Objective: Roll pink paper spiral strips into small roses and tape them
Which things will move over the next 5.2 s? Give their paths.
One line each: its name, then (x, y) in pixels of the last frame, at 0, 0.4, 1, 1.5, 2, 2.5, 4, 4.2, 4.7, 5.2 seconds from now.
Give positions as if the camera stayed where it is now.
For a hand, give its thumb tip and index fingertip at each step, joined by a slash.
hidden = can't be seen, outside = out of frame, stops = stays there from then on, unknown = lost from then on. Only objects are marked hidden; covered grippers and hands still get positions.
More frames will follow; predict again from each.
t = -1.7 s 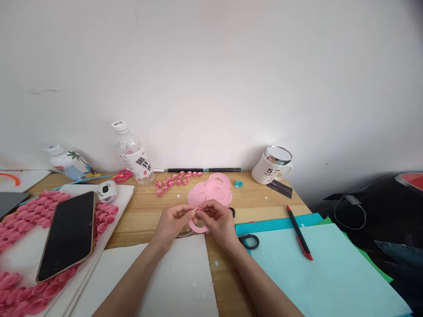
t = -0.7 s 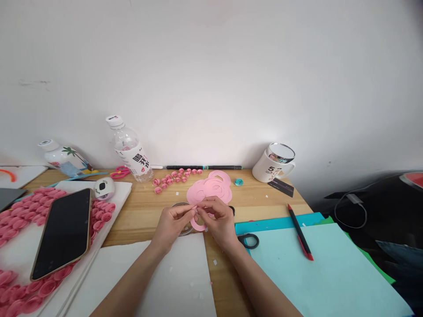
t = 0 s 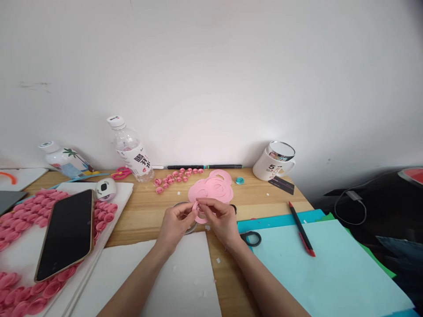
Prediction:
left hand: (202, 210)/(203, 204) (201, 209)/(202, 221) (199, 209)/(202, 214) (198, 210)/(197, 208) (194, 206)/(192, 202) (204, 217)/(200, 207) (193, 205)/(190, 201) (197, 207)/(193, 204) (206, 217)/(202, 212) (207, 218)/(203, 215)
right hand: (203, 207)/(198, 202) (201, 210)/(201, 202) (199, 213)/(202, 207) (197, 214)/(200, 213) (202, 206)/(205, 201) (203, 208)/(207, 198) (199, 209)/(202, 209) (203, 205)/(204, 202) (202, 207)/(205, 203) (200, 210)/(202, 209)

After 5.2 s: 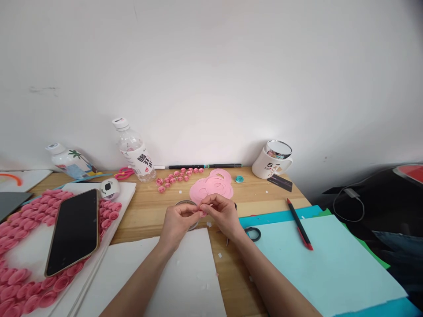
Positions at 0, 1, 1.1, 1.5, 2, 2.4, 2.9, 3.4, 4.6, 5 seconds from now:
pink paper spiral strip: (202, 210) (204, 207) (203, 207) (201, 207) (201, 206) (201, 205) (198, 203) (200, 204) (202, 207) (199, 205)
left hand: (208, 213)/(205, 211) (202, 205)/(201, 208) (203, 205)/(202, 207) (202, 205)/(200, 205) (202, 206)/(202, 205) (201, 206)/(198, 202) (199, 203)/(195, 199) (203, 206)/(200, 202) (206, 209)/(203, 206) (201, 205)/(198, 202)
right hand: (202, 206)/(203, 206) (200, 211)/(205, 220) (201, 211)/(205, 219) (204, 211)/(202, 214) (202, 210)/(202, 212) (204, 212)/(202, 214) (201, 205)/(200, 204) (204, 203)/(202, 202) (204, 204)/(206, 195) (204, 202)/(201, 197)

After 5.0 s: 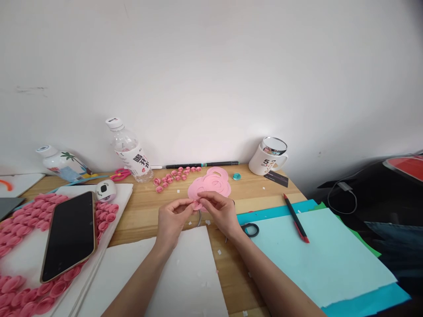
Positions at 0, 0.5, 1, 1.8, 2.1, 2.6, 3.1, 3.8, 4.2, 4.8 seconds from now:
right hand: (202, 201)/(199, 196) (202, 201)/(200, 203) (201, 203)/(197, 204) (201, 208)/(198, 210) (201, 207)/(197, 208) (199, 207)/(197, 210) (199, 207)/(199, 210) (201, 205)/(199, 207) (200, 206)/(198, 205) (201, 205)/(200, 204)

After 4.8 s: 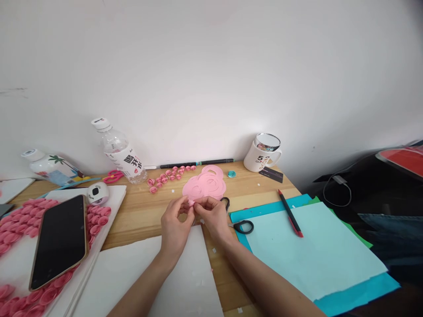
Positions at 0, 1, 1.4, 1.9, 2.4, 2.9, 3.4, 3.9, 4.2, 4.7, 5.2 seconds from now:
pink paper spiral strip: (192, 203) (189, 202) (189, 203) (180, 200) (172, 198) (181, 204) (168, 196) stops
roll of white tape: (187, 216) (187, 216) (187, 216) (187, 216) (187, 216) (185, 212) (182, 203) (180, 202) (175, 201) stops
black-handled scissors: (232, 223) (232, 223) (232, 223) (232, 223) (232, 223) (232, 223) (232, 223) (224, 223) (221, 206) (197, 206) (188, 204)
left hand: (192, 208)/(191, 198) (189, 206)/(193, 197) (188, 207)/(192, 198) (182, 201)/(184, 196) (174, 199)/(176, 195) (181, 205)/(187, 202) (172, 196)/(173, 195) (171, 197)/(172, 194) (168, 196)/(168, 193) stops
right hand: (194, 205)/(193, 204) (191, 205)/(192, 204) (191, 206)/(191, 206) (192, 203)/(192, 201) (197, 209)/(191, 209) (194, 211)/(192, 213) (221, 208)/(206, 200) (240, 221)/(220, 216) (229, 212)/(218, 201) (195, 220)/(192, 207) (186, 218)/(191, 212)

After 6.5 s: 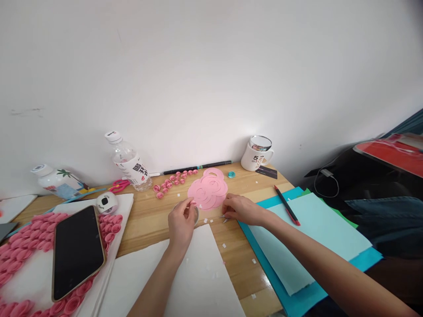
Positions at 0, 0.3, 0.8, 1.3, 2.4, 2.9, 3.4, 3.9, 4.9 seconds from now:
pink paper spiral strip: (192, 203) (195, 204) (202, 207) stops
left hand: (195, 204)/(196, 200) (198, 202)/(198, 200) (204, 207)/(204, 204) (207, 208)/(208, 205) (203, 205)/(205, 203) (201, 204)/(202, 201) (204, 206)/(206, 203) stops
right hand: (228, 215)/(226, 216) (227, 213)/(227, 215) (223, 207)/(228, 210) (209, 208)/(211, 210) (206, 204)/(206, 207) (208, 202)/(212, 204) (207, 205)/(206, 210) stops

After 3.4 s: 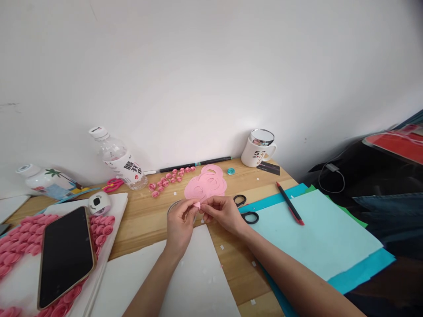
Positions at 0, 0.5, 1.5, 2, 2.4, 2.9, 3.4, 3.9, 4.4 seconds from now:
pink paper spiral strip: (197, 205) (197, 207) (198, 206) (190, 200) (197, 203) stops
left hand: (199, 207)/(201, 203) (198, 207)/(201, 204) (198, 207)/(200, 204) (192, 201)/(191, 195) (198, 204)/(197, 200) (202, 206)/(204, 207) (203, 207)/(205, 205) (201, 207)/(202, 203) (203, 208)/(206, 203)
right hand: (202, 206)/(201, 211) (202, 207)/(202, 212) (203, 208)/(203, 212) (206, 208)/(208, 208) (205, 207)/(205, 203) (207, 206)/(204, 208) (208, 205)/(203, 209) (203, 208)/(195, 204) (204, 206)/(200, 197)

